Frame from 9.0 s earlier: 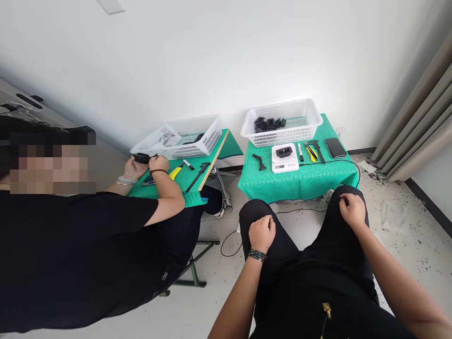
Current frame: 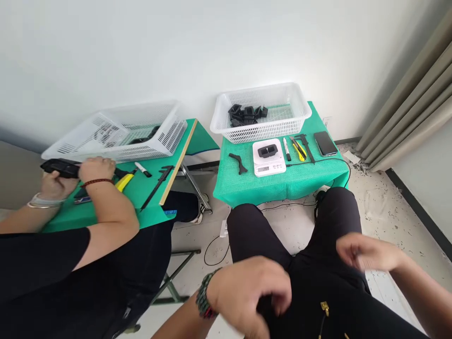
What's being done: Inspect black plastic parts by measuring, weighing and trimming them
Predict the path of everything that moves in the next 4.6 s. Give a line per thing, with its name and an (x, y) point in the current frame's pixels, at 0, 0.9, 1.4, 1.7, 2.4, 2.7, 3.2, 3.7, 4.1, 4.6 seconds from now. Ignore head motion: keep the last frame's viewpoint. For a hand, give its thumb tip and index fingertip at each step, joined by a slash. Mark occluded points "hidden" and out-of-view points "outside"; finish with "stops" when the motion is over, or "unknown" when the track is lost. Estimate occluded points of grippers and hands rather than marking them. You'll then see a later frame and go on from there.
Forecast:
black plastic hollow part: (267, 151) (267, 151) (267, 151) (267, 151) (266, 154) (269, 154) (251, 148) (245, 148) stops
yellow and black utility knife: (298, 149) (298, 149) (298, 149) (298, 149) (298, 151) (300, 149) (276, 146) (267, 150) (264, 151) (263, 152)
left hand: outside/(277, 313) (250, 256)/(254, 271) (280, 184)/(258, 192) (261, 146)/(262, 143) (259, 162)/(262, 154) (258, 159)/(263, 155) (243, 142)/(247, 150) (224, 142)/(239, 147) stops
right hand: (345, 271)/(350, 265) (324, 237)/(334, 245) (291, 200)/(301, 204) (281, 155)/(283, 159) (296, 155)/(300, 149) (297, 156)/(301, 157) (272, 153)/(276, 153) (265, 153)/(267, 154) (262, 154)/(264, 156) (260, 153)/(265, 158)

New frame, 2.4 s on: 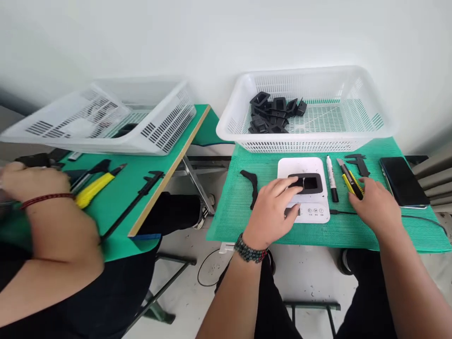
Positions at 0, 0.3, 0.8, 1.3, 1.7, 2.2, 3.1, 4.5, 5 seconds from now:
black plastic hollow part: (306, 183) (309, 182) (287, 175) (277, 172) (274, 174) (277, 174) (282, 176) (272, 181) (274, 180)
yellow and black utility knife: (350, 180) (358, 181) (328, 177) (311, 181) (307, 183) (305, 185) (299, 186) (304, 189) (307, 188)
left hand: (297, 202)/(303, 189) (293, 194)/(304, 186) (279, 173)/(281, 180) (245, 166)/(269, 172) (242, 167)/(266, 173) (247, 169)/(270, 174) (252, 169)/(274, 177) (283, 171)/(273, 189) (286, 170)/(276, 192)
right hand: (351, 192)/(358, 181) (357, 198)/(362, 199) (327, 200)/(330, 194) (315, 198)/(314, 195) (310, 200)/(309, 198) (307, 198)/(310, 200) (304, 203)/(305, 203) (304, 202)/(307, 207) (307, 201)/(314, 208)

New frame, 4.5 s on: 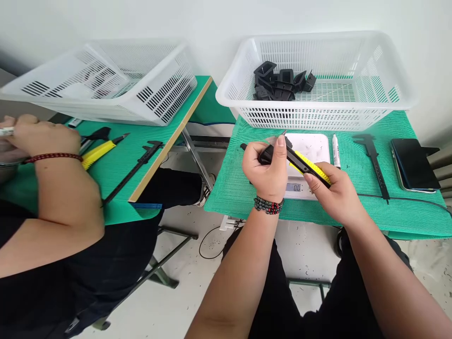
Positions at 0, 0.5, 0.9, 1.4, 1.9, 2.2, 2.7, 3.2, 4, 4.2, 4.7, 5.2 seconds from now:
black plastic hollow part: (272, 153) (274, 152) (297, 157) (297, 144) (313, 161) (322, 162) (301, 148) (309, 150) (309, 148) (308, 146) (310, 152) (334, 158)
yellow and black utility knife: (305, 165) (309, 164) (329, 148) (322, 164) (339, 159) (343, 159) (331, 158) (332, 159) (329, 168) (330, 167) (337, 164) (358, 156)
left hand: (284, 136)/(272, 159) (288, 138)/(275, 163) (284, 158)/(287, 171) (275, 138)/(274, 166) (300, 149)/(302, 151) (326, 159)/(320, 163) (303, 148)/(304, 149) (311, 148)/(301, 159) (303, 160)/(295, 155) (301, 160)/(293, 153) (296, 165)/(289, 163) (311, 173)/(308, 171)
right hand: (305, 175)/(307, 182) (308, 175)/(315, 183) (329, 156)/(337, 173) (325, 169)/(320, 171) (340, 160)/(329, 158) (343, 156)/(333, 161) (334, 163)/(328, 168) (336, 163)/(331, 174) (332, 171)/(327, 177) (331, 172)/(328, 180) (337, 163)/(337, 177) (351, 159)/(348, 165)

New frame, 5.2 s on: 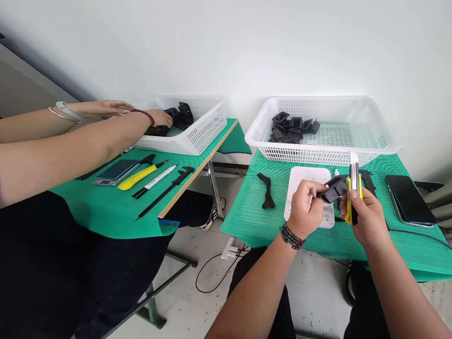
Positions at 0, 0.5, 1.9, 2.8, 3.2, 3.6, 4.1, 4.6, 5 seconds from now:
black plastic hollow part: (335, 189) (335, 192) (311, 181) (316, 182) (336, 187) (335, 189) (314, 183) (316, 185) (320, 184)
yellow and black utility knife: (354, 188) (354, 189) (338, 189) (337, 193) (356, 193) (353, 187) (333, 192) (335, 191) (343, 185)
left hand: (317, 201)/(314, 199) (339, 200)/(337, 191) (307, 182)/(307, 182) (310, 178)/(311, 187) (319, 196)/(331, 188) (338, 203)/(339, 199) (317, 183)/(317, 187) (312, 181)/(312, 189) (320, 192)/(321, 188)
right hand: (348, 191)/(347, 196) (340, 194)/(346, 190) (329, 200)/(334, 204) (333, 196)/(336, 211) (350, 186)/(348, 201) (340, 193)/(343, 186) (334, 197)/(327, 195) (334, 198)/(328, 200) (341, 190)/(339, 194)

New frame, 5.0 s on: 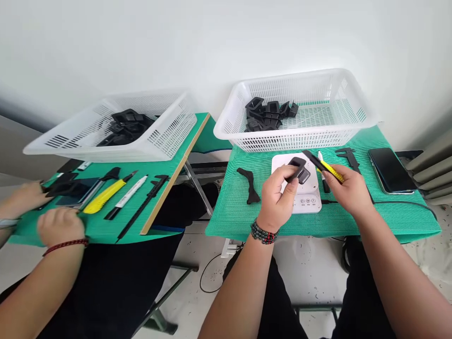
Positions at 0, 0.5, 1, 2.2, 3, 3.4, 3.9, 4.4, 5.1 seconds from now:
black plastic hollow part: (299, 170) (294, 169) (312, 171) (306, 176) (291, 172) (289, 175) (299, 176) (301, 174) (296, 180)
yellow and black utility knife: (323, 167) (319, 179) (334, 173) (323, 165) (342, 175) (344, 179) stops
black smartphone: (392, 169) (392, 169) (392, 169) (392, 169) (392, 169) (387, 167) (387, 165) (389, 166) (372, 141)
left hand: (298, 179)/(301, 175) (294, 169)/(294, 169) (306, 186)/(310, 180) (310, 179)/(309, 174) (293, 173)/(291, 172) (292, 177)/(290, 173) (303, 177)/(304, 179) (304, 177)/(304, 177) (298, 183)/(300, 180)
right hand: (323, 172)/(323, 177) (317, 179)/(318, 191) (331, 167)/(326, 177) (308, 186)/(317, 181) (346, 170)/(351, 163) (375, 169)/(395, 163) (376, 169)/(391, 163) (378, 179)/(401, 164) (374, 139)/(384, 140)

